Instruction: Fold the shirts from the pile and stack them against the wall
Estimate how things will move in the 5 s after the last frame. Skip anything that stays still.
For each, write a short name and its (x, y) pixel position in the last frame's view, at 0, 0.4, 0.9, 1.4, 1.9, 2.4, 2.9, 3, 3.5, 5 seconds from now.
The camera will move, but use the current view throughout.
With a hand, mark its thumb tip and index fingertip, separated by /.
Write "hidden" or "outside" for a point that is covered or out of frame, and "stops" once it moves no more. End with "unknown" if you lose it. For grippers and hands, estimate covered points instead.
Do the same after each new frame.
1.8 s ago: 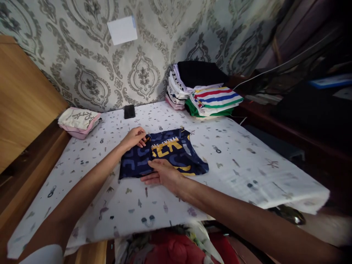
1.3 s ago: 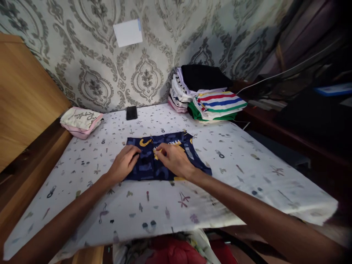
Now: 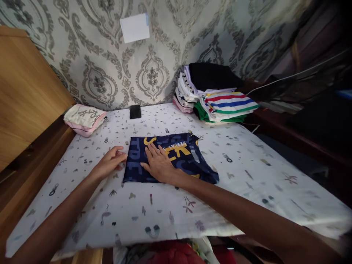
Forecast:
navy shirt with yellow and blue letters: (169, 157) (169, 159) (185, 162) (189, 159) (191, 164) (191, 164) (191, 164) (192, 163) (199, 161) hidden
left hand: (129, 153)/(126, 149) (142, 153)/(138, 150) (194, 149)/(187, 147) (189, 169)/(190, 154) (191, 169)/(192, 154) (176, 143)/(171, 133) (171, 173)/(166, 152) (169, 162)/(162, 153) (182, 162)/(177, 158) unknown
right hand: (141, 163)/(143, 149) (157, 142)/(152, 138) (186, 143)/(180, 142) (198, 150)/(195, 137) (184, 141)/(176, 136) (178, 145)/(177, 136) (183, 143)/(182, 133) (182, 143)/(184, 132) (199, 141)/(202, 139) unknown

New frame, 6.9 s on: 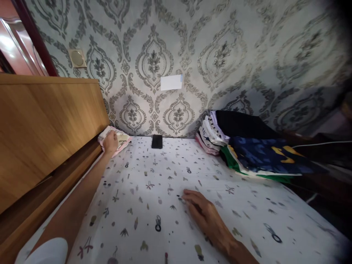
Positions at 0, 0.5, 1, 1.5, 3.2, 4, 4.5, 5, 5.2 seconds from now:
cream T-shirt with grey script: (116, 138) (152, 181) (149, 181) (174, 193) (165, 216) (187, 183) (175, 213) stops
left hand: (118, 136)/(121, 136) (184, 221)/(185, 232) (142, 209)/(147, 191) (118, 161)/(117, 163) (128, 205)/(130, 184) (133, 164)/(131, 154) (135, 216)/(137, 200) (151, 159)/(148, 155) (148, 154)/(148, 153)
right hand: (187, 200)/(181, 197) (181, 222)/(175, 195) (171, 198)/(165, 195) (217, 166)/(210, 171) (231, 242)/(222, 224) (248, 169)/(250, 165) (234, 234)/(229, 216) (195, 164)/(199, 164) (196, 155)/(196, 155)

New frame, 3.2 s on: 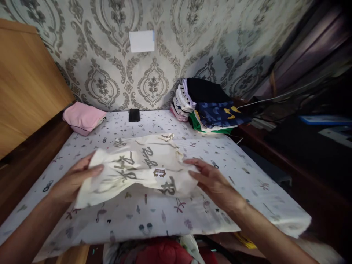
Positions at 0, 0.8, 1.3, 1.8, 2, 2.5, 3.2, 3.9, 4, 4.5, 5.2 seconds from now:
cream T-shirt with grey script: (143, 169) (156, 136) (152, 167) (153, 169) (153, 167) (154, 166) (155, 161) stops
left hand: (106, 165)/(107, 152) (104, 129)/(102, 121) (117, 175)/(118, 166) (129, 131)/(126, 128) (125, 126)/(125, 126) (146, 132)/(147, 127) (153, 122)/(152, 118) (134, 133)/(131, 127) (132, 132)/(128, 126) (129, 153)/(126, 143) (168, 189)/(166, 193)
right hand: (188, 169)/(184, 162) (203, 118)/(205, 116) (192, 169)/(191, 160) (168, 129)/(172, 129) (170, 122)/(169, 122) (167, 120)/(170, 118) (168, 118)/(170, 115) (167, 132)/(166, 126) (168, 131)/(167, 126) (177, 149)/(176, 142) (197, 197)/(190, 198)

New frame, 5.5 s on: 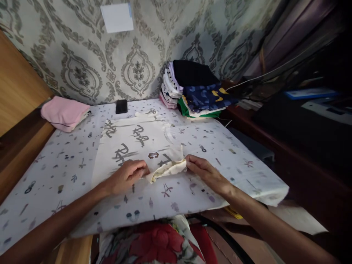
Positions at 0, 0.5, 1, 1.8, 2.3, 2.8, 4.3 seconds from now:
cream T-shirt with grey script: (139, 150) (139, 151) (139, 151) (139, 151) (140, 153) (140, 150) (143, 159)
left hand: (146, 170)/(147, 177) (143, 160)/(146, 151) (126, 151)/(123, 138) (131, 128)/(129, 122) (116, 121)/(116, 117) (111, 119)/(112, 121) (136, 131)/(135, 124)
right hand: (184, 161)/(187, 171) (158, 157)/(153, 154) (147, 152)/(144, 143) (150, 120)/(146, 119) (154, 112)/(155, 110) (156, 108)/(158, 104) (150, 128)/(149, 122)

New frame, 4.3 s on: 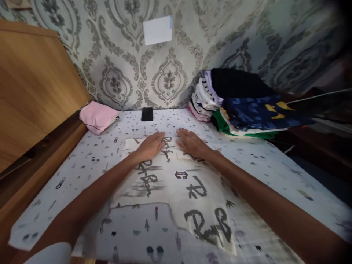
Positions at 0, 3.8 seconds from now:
cream T-shirt with grey script: (166, 176) (160, 157)
right hand: (178, 141)/(176, 134) (195, 155)/(197, 152)

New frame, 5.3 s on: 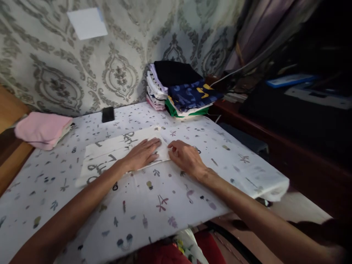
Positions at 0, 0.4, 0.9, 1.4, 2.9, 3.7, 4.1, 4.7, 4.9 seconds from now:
cream T-shirt with grey script: (127, 153) (127, 153) (127, 153) (127, 153) (140, 148) stops
left hand: (160, 156)/(162, 144) (145, 168)/(144, 149) (94, 162)/(100, 152) (89, 164)/(89, 150) (129, 132)/(127, 133) (122, 132)/(123, 134) (117, 132)/(119, 131) (123, 191)/(128, 166) (116, 185)/(127, 169)
right hand: (171, 151)/(167, 150) (136, 146)/(132, 143) (134, 152)/(131, 145) (119, 166)/(115, 158) (122, 164)/(127, 163) (126, 164)/(130, 163) (131, 153)/(129, 150) (120, 144)/(121, 136) (119, 143)/(120, 136)

